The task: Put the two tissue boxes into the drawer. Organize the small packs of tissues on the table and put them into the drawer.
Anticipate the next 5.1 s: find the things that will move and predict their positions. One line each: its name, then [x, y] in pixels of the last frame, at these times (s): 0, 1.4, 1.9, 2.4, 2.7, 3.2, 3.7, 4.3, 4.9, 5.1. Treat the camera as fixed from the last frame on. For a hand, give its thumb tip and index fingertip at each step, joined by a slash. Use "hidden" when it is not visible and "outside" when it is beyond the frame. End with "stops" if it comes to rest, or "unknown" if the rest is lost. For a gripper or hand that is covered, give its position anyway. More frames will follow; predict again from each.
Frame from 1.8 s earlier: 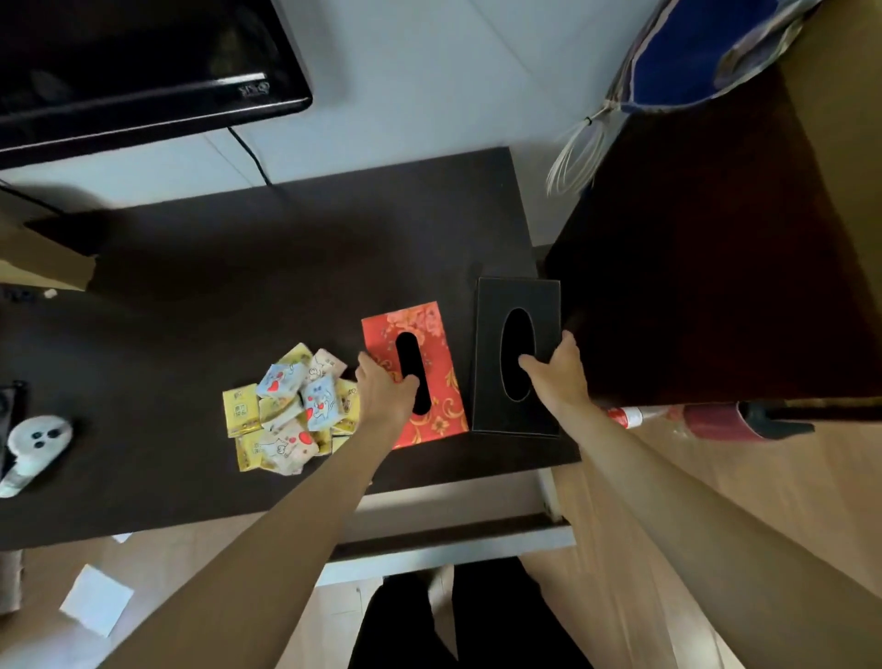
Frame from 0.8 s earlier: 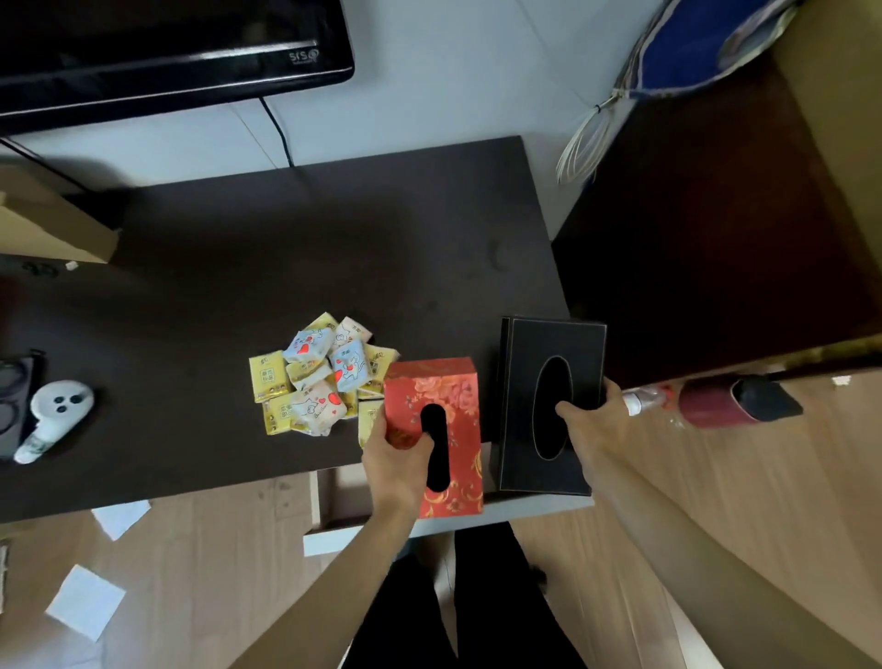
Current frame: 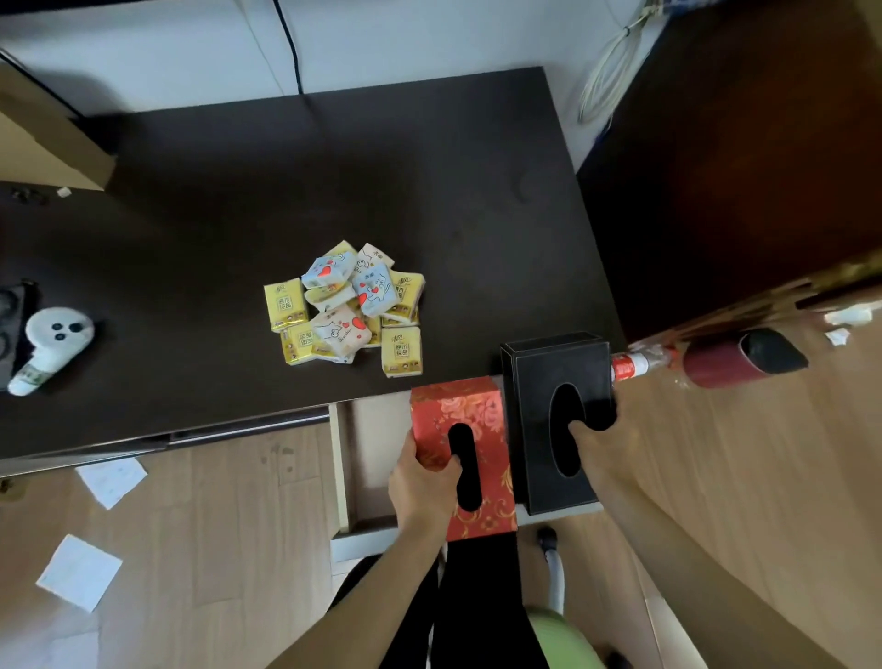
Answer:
red floral tissue box: [464, 459] [414, 502] [413, 503] [494, 496] stops
black tissue box: [562, 425] [505, 470] [567, 460] [567, 465] [571, 468] [561, 451] stops
yellow tissue pack: [285, 303] [285, 303] [285, 303] [285, 303] [285, 303] [286, 301] [286, 294] [359, 454] [400, 431] [397, 435]
yellow tissue pack: [405, 292] [405, 292] [405, 292] [405, 292] [405, 292] [408, 289] [420, 295] [443, 415] [424, 423] [424, 427]
left hand: [456, 448]/[437, 432] [407, 488]/[381, 479] [407, 490]/[384, 483] [492, 481]/[464, 473] [466, 470]/[459, 463] [282, 317]/[272, 301] [293, 301]/[258, 274] [372, 461]/[356, 428] [412, 440]/[387, 416] [405, 465]/[389, 414]
right hand: [572, 423]/[596, 395] [511, 451]/[504, 387] [578, 448]/[568, 383] [579, 450]/[567, 387] [559, 429]/[557, 393] [402, 322]/[419, 270] [413, 322]/[427, 272] [436, 446]/[449, 388] [423, 442]/[426, 396] [425, 442]/[421, 398]

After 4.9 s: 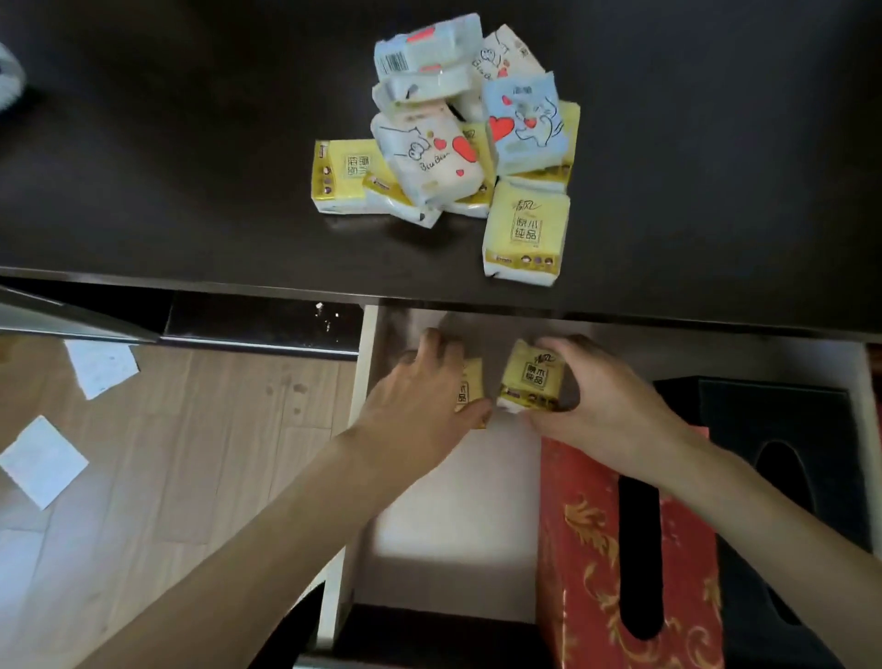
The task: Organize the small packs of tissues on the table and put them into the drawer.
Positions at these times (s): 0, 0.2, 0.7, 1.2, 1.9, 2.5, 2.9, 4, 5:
yellow tissue pack: [532, 377] [530, 377] [525, 403] [520, 407] [510, 397] [506, 487] stops
yellow tissue pack: [345, 175] [345, 175] [345, 175] [345, 175] [345, 175] [345, 175] [350, 200] [423, 481] [458, 470]
yellow tissue pack: [526, 232] [526, 232] [526, 232] [526, 232] [526, 232] [526, 232] [549, 255] [522, 462] [513, 484]
left hand: [491, 405]/[455, 356] [467, 442]/[457, 354] [468, 436]/[469, 364] [464, 432]/[462, 366] [468, 416]/[472, 360] [396, 344]/[404, 313] [341, 248]/[319, 199] [430, 524]/[427, 454] [460, 484]/[460, 391]
right hand: [517, 411]/[530, 338] [513, 413]/[520, 340] [521, 446]/[517, 374] [519, 429]/[520, 373] [514, 424]/[505, 343] [526, 358]/[527, 325] [539, 312]/[548, 261] [501, 531]/[505, 430] [506, 485]/[528, 432]

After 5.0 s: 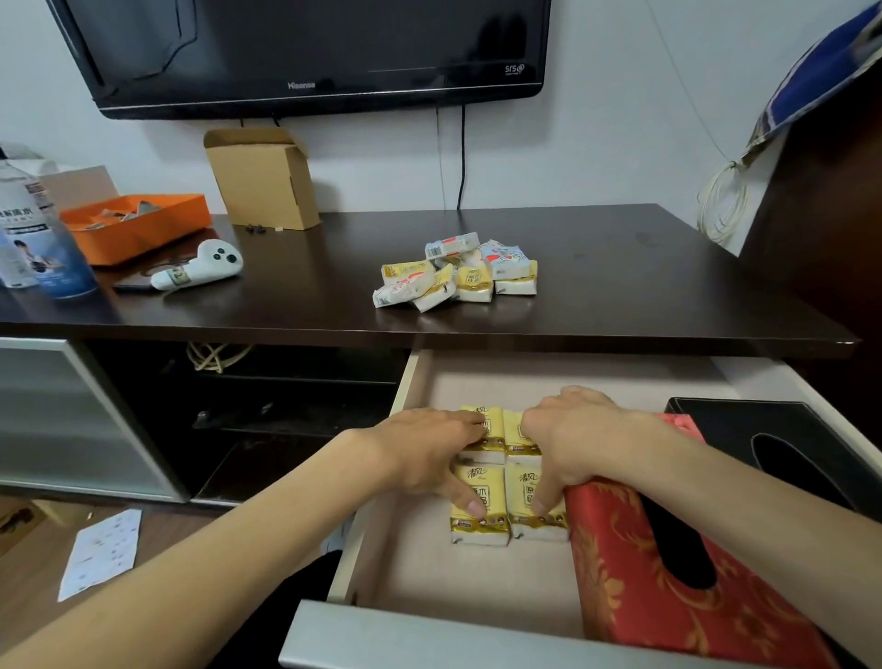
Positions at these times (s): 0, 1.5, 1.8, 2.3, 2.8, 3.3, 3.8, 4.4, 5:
yellow tissue pack: [485, 428] [485, 428] [485, 428] [485, 428] [485, 428] [485, 428] [485, 428] [489, 426] [483, 445]
yellow tissue pack: [520, 430] [520, 430] [520, 430] [520, 430] [520, 430] [520, 430] [520, 430] [516, 433] [519, 454]
yellow tissue pack: [436, 288] [436, 288] [429, 303] [432, 318] [443, 341] [475, 571] [477, 581] [463, 585] [463, 585]
yellow tissue pack: [474, 281] [458, 281] [471, 299] [482, 311] [497, 350] [538, 554] [532, 562] [545, 589] [545, 589]
left hand: [482, 510]/[479, 435] [381, 301]/[384, 270] [435, 326]/[431, 314] [441, 331]/[436, 323] [444, 366]/[444, 338] [475, 623]/[490, 558] [464, 595]/[492, 550] [487, 476]/[481, 427] [479, 472]/[486, 439]
right hand: [530, 513]/[542, 450] [444, 293]/[440, 265] [488, 323]/[470, 302] [475, 341]/[486, 313] [478, 372]/[496, 346] [523, 606]/[535, 543] [512, 608]/[523, 541] [524, 433]/[526, 436] [525, 430]/[508, 438]

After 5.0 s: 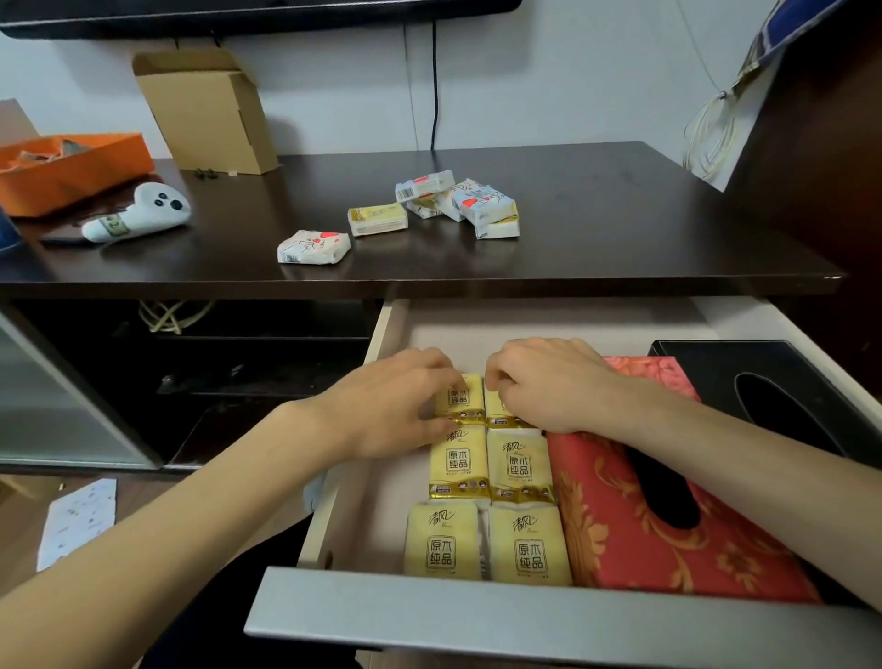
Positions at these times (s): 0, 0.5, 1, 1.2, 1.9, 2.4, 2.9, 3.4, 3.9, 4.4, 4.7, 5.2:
yellow tissue pack: [442, 541] [461, 537] [454, 534] stops
yellow tissue pack: [378, 218] [378, 218] [378, 218] [378, 218] [418, 226] [428, 235] [432, 267] [460, 391] stops
yellow tissue pack: [499, 226] [499, 226] [499, 226] [499, 226] [497, 231] [516, 234] [520, 243] [512, 380] [515, 386] [510, 380] stops
blue cartoon tissue pack: [425, 185] [425, 185] [425, 185] [425, 185] [425, 185] [425, 185] [425, 185] [425, 185] [425, 185] [416, 202] [418, 207] [426, 235]
blue cartoon tissue pack: [485, 204] [485, 204] [485, 204] [485, 204] [485, 204] [485, 204] [485, 204] [485, 204] [485, 204] [472, 225] [472, 230] [478, 234]
left hand: [459, 425]/[465, 391] [436, 557]/[428, 514] [437, 321]/[435, 326] [418, 243]/[431, 233] [421, 230]/[408, 220] [442, 238]/[421, 257] [443, 292]/[430, 249] [475, 424]/[469, 357] [481, 397]/[472, 335] [406, 233]/[405, 196] [430, 222]/[415, 212] [439, 247]/[425, 237]
right hand: [506, 380]/[489, 388] [498, 382]/[502, 394] [513, 269]/[494, 261] [483, 222]/[502, 189] [477, 245]/[502, 212] [509, 257]/[528, 235] [514, 258]/[531, 243] [524, 411]/[511, 370] [496, 377]/[507, 370] [466, 248]/[474, 206] [478, 249]/[477, 220] [477, 255]/[475, 218]

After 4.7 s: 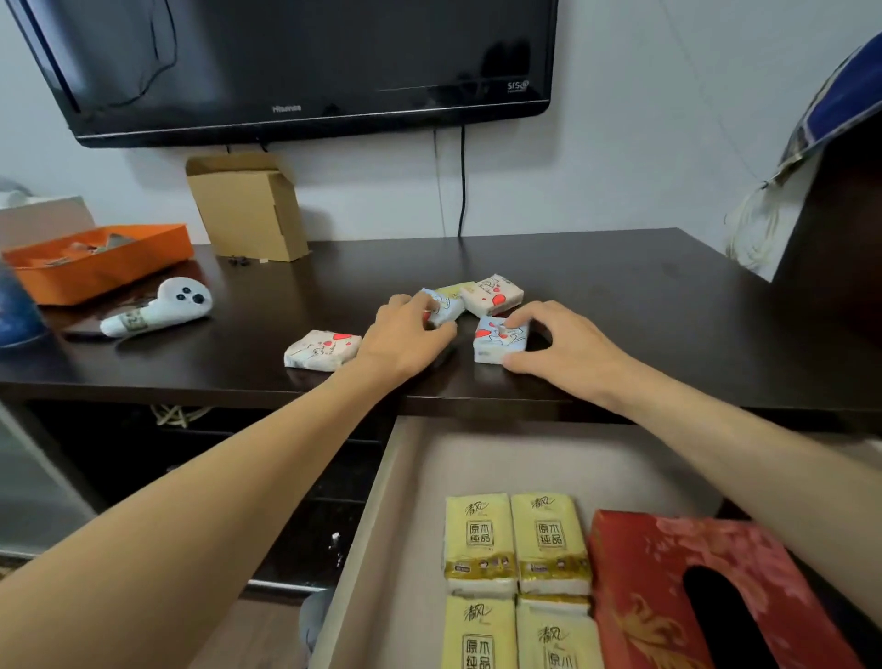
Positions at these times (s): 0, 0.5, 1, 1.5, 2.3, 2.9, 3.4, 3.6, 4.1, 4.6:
blue cartoon tissue pack: [441, 306] [448, 340] [447, 386] outside outside [475, 662] [474, 654] stops
blue cartoon tissue pack: [499, 339] [506, 344] [537, 371] outside outside [565, 662] stops
pale pink cartoon tissue pack: [321, 350] [321, 350] [321, 350] [321, 350] [321, 350] [321, 350] [335, 350] [369, 343] [425, 360] [444, 585]
pale pink cartoon tissue pack: [492, 294] [492, 294] [492, 294] [492, 294] [492, 294] [492, 294] [492, 294] [487, 295] [494, 291] outside
left hand: [453, 324]/[437, 310] [462, 356]/[446, 345] [466, 412]/[447, 384] outside/[485, 645] outside/[508, 648] outside/[506, 621] [359, 366]/[335, 337] [392, 352]/[379, 349] [430, 375]/[421, 361] [447, 654]/[470, 542]
right hand: [505, 358]/[505, 324] [504, 365]/[502, 323] [535, 382]/[546, 359] outside/[564, 647] outside/[558, 667] [555, 593]/[557, 607] [490, 341]/[497, 323] [476, 311]/[507, 289] [480, 319]/[501, 287] outside/[607, 625]

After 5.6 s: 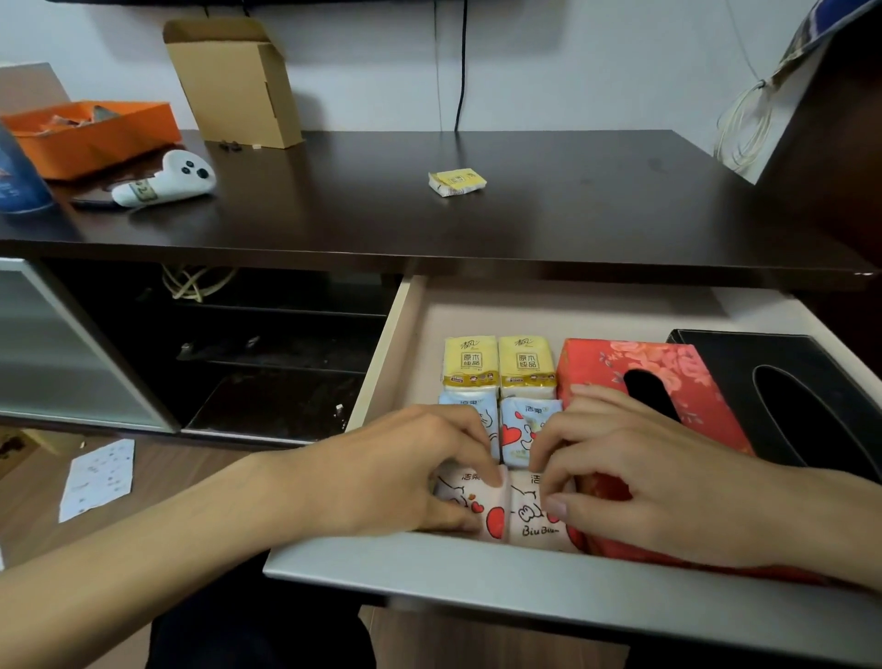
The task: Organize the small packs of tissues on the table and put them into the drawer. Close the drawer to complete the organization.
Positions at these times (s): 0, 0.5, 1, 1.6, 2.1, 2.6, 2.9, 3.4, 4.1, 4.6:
drawer with silver handle: [599, 428] [599, 428] [599, 428] [599, 428] [599, 428] [599, 428] [612, 415] [591, 367] [581, 335] [575, 330]
yellow tissue pack: [456, 181] [456, 181] [443, 176] [533, 292] [525, 354] [536, 366] [536, 366] [536, 366] [536, 366] hidden
left hand: [486, 521]/[510, 479] [477, 391]/[482, 389] [442, 338]/[454, 330] [467, 368]/[472, 351] [464, 371]/[469, 358] [476, 410]/[495, 393] [525, 655]/[493, 547] [519, 482]/[484, 434] [490, 433]/[482, 352] [476, 439]/[427, 364]
right hand: [544, 504]/[552, 515] [507, 316]/[488, 305] [430, 179]/[452, 177] [540, 317]/[540, 299] [523, 383]/[521, 371] [657, 463]/[633, 446] outside/[778, 521] [702, 497]/[723, 397] [711, 424]/[741, 352] [707, 437]/[820, 393]

